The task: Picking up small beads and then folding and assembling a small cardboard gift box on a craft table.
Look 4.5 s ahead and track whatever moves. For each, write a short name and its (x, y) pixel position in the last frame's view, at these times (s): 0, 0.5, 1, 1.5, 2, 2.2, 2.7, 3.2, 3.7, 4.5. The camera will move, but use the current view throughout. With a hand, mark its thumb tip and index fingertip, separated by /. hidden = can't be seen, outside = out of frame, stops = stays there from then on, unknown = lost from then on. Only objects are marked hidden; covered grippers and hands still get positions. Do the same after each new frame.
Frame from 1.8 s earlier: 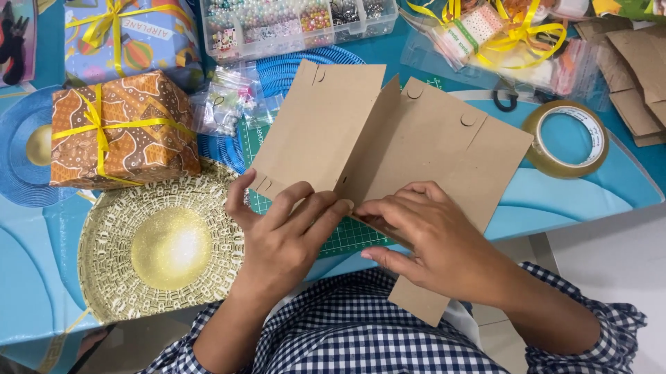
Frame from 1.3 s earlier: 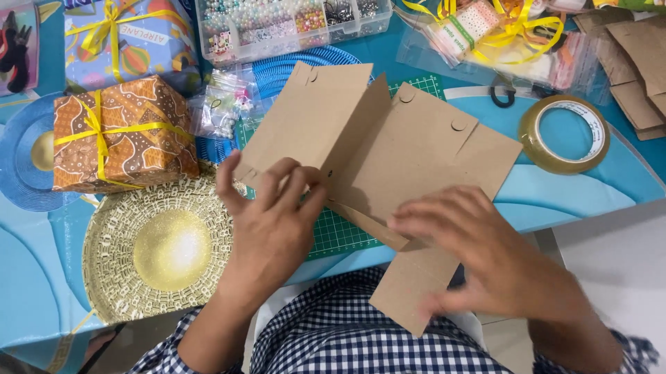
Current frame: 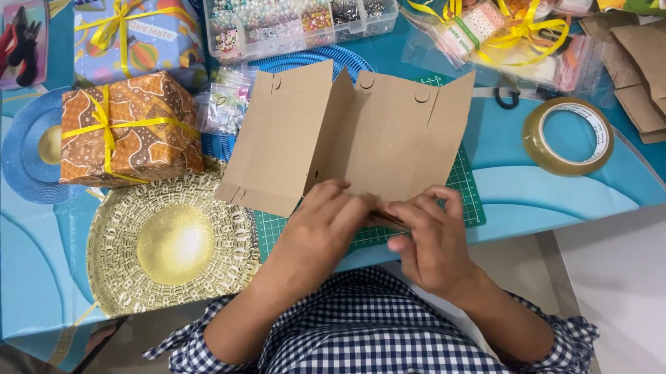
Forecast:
brown cardboard gift box: (352, 143) (352, 136) (354, 130) (348, 128) (352, 137) (347, 136) (346, 138) (349, 143) (355, 141) (334, 125)
left hand: (369, 216)/(374, 205) (301, 180)/(310, 190) (320, 179)/(317, 190) (289, 180)/(307, 187) (304, 181)/(307, 197) (301, 191)/(315, 195) (294, 194)/(311, 201) (294, 202)/(305, 207) (380, 204)/(383, 199) (366, 181)/(364, 173)
right hand: (390, 242)/(384, 208) (377, 206)/(387, 206) (370, 204)/(385, 193) (338, 198)/(350, 201) (336, 198)/(345, 213) (338, 191)/(348, 207) (334, 194)/(343, 199) (411, 238)/(462, 193) (415, 202)/(433, 191) (421, 184)/(420, 183)

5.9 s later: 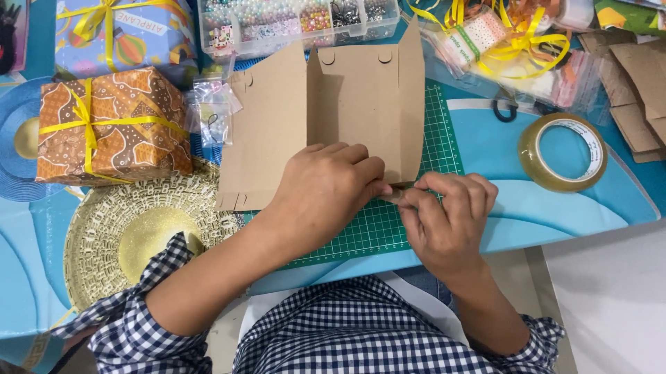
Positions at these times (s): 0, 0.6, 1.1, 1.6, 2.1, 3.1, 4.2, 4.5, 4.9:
brown cardboard gift box: (333, 125) (333, 125) (336, 137) (336, 139) (334, 139) (334, 140) (330, 140) (322, 140) (324, 141)
left hand: (387, 182)/(365, 184) (385, 192)/(392, 186) (388, 202)/(387, 199) (391, 204)/(392, 198) (388, 201)/(389, 199) (379, 197)/(379, 206) (391, 224)/(391, 215) (374, 213)/(380, 204) (387, 210)/(379, 202)
right hand: (408, 184)/(409, 199) (392, 202)/(398, 206) (396, 222)/(397, 222) (395, 214)/(397, 223) (396, 220)/(401, 221) (397, 223)/(399, 224) (404, 216)/(395, 221) (397, 211)/(405, 223) (400, 207)/(410, 211)

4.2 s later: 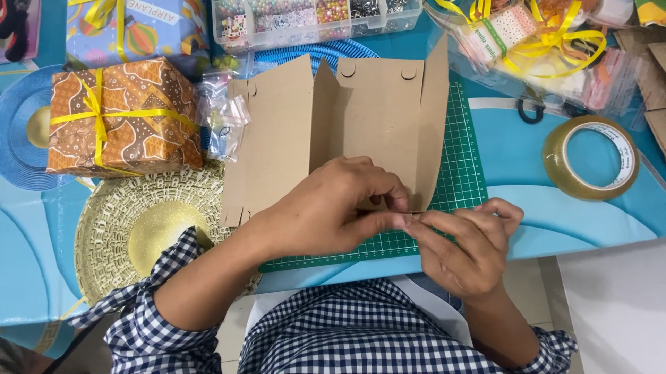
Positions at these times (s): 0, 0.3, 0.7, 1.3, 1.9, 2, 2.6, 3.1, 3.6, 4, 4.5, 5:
brown cardboard gift box: (343, 137) (335, 136) (337, 138) (342, 138) (341, 142) (340, 140) (381, 140) (476, 138) (387, 197) (389, 191) (381, 167) (386, 154)
bunch of small clear bead bags: (222, 112) (222, 112) (222, 112) (222, 112) (222, 112) (222, 112) (222, 112) (222, 112) (222, 112) (236, 97) (245, 81) (224, 97)
left hand: (405, 228)/(405, 218) (386, 215)/(393, 206) (400, 212)/(392, 204) (335, 256)/(370, 190) (315, 202)/(328, 208) (320, 204)/(333, 203) (326, 211)/(331, 230) (368, 211)/(377, 210) (212, 109)/(263, 88) (248, 139)/(275, 121) (252, 103)/(253, 89) (331, 220)/(325, 217)
right hand: (418, 219)/(408, 224) (411, 214)/(419, 226) (414, 210)/(425, 215) (394, 213)/(413, 202) (394, 220)/(409, 217) (394, 221)/(408, 218) (410, 243)/(423, 245) (413, 266)/(423, 278) (450, 258)/(466, 219) (445, 201)/(453, 174) (432, 168)/(421, 159) (434, 197)/(428, 186)

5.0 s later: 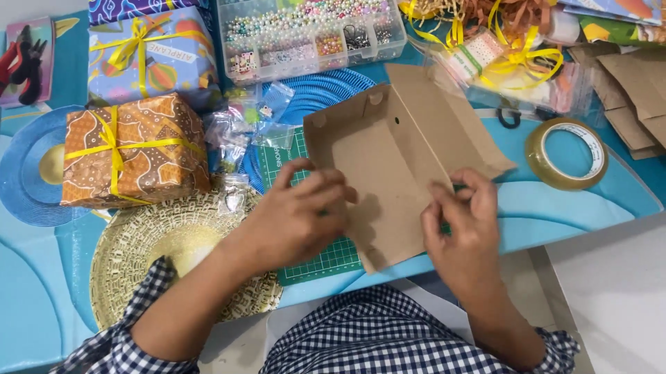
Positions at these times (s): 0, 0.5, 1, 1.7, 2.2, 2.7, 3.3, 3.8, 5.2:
brown cardboard gift box: (393, 161) (386, 148) (376, 149) (372, 143) (370, 137) (374, 134) (374, 128) (369, 126) (358, 108)
left hand: (348, 227)/(343, 224) (317, 195)/(321, 175) (302, 216)/(300, 216) (278, 200)/(274, 215) (296, 187)/(293, 192) (318, 194)/(308, 183) (331, 180)/(325, 176) (328, 181)/(324, 177) (328, 168)/(334, 173)
right hand: (439, 197)/(433, 188) (367, 275)/(381, 229) (358, 251)/(375, 209) (385, 204)/(374, 206) (385, 198)/(375, 200) (379, 197)/(376, 200) (368, 207)/(370, 179) (398, 161)/(396, 159) (364, 172)/(366, 171)

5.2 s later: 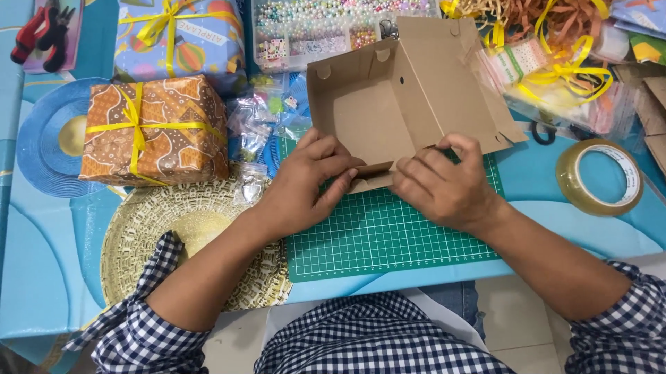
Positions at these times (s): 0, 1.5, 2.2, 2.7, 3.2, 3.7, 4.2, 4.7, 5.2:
brown cardboard gift box: (393, 110) (409, 124) (411, 122) (411, 121) (410, 120) (411, 116) (412, 110) stops
left hand: (355, 170)/(359, 175) (366, 189)/(370, 193) (363, 185)/(379, 190) (360, 185)/(382, 187) (372, 221)/(375, 193) (364, 191)/(367, 184) (367, 173)/(352, 175) (414, 178)/(412, 163) (421, 159)/(417, 160)
right hand: (390, 176)/(392, 175) (382, 210)/(381, 211) (382, 207)/(382, 210) (390, 200)/(384, 206) (389, 198)/(384, 203) (386, 185)/(386, 185) (407, 175)/(423, 162) (451, 161)/(453, 147) (435, 156)/(435, 156)

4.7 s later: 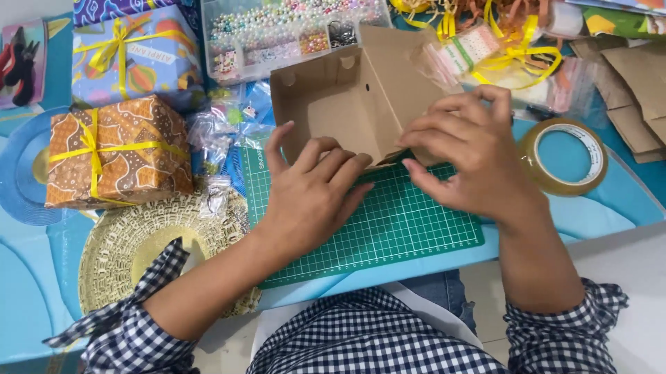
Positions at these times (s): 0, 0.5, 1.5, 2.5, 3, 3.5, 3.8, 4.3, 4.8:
brown cardboard gift box: (359, 106) (357, 108) (360, 111) (346, 126) (346, 126) (342, 128) (340, 125) (344, 126) (362, 116)
left hand: (369, 176)/(363, 162) (371, 157)/(369, 158) (374, 158)/(376, 156) (364, 156)/(370, 159) (366, 158)/(368, 163) (368, 161)/(373, 160) (361, 159)/(372, 161) (369, 176)/(376, 174) (369, 184)/(366, 177)
right hand: (402, 156)/(403, 142) (387, 152)/(387, 152) (384, 166)/(385, 175) (388, 173)/(379, 175) (389, 175)/(380, 177) (387, 174)/(376, 176) (386, 171)/(379, 174) (383, 170)/(389, 178) (395, 163)/(388, 169)

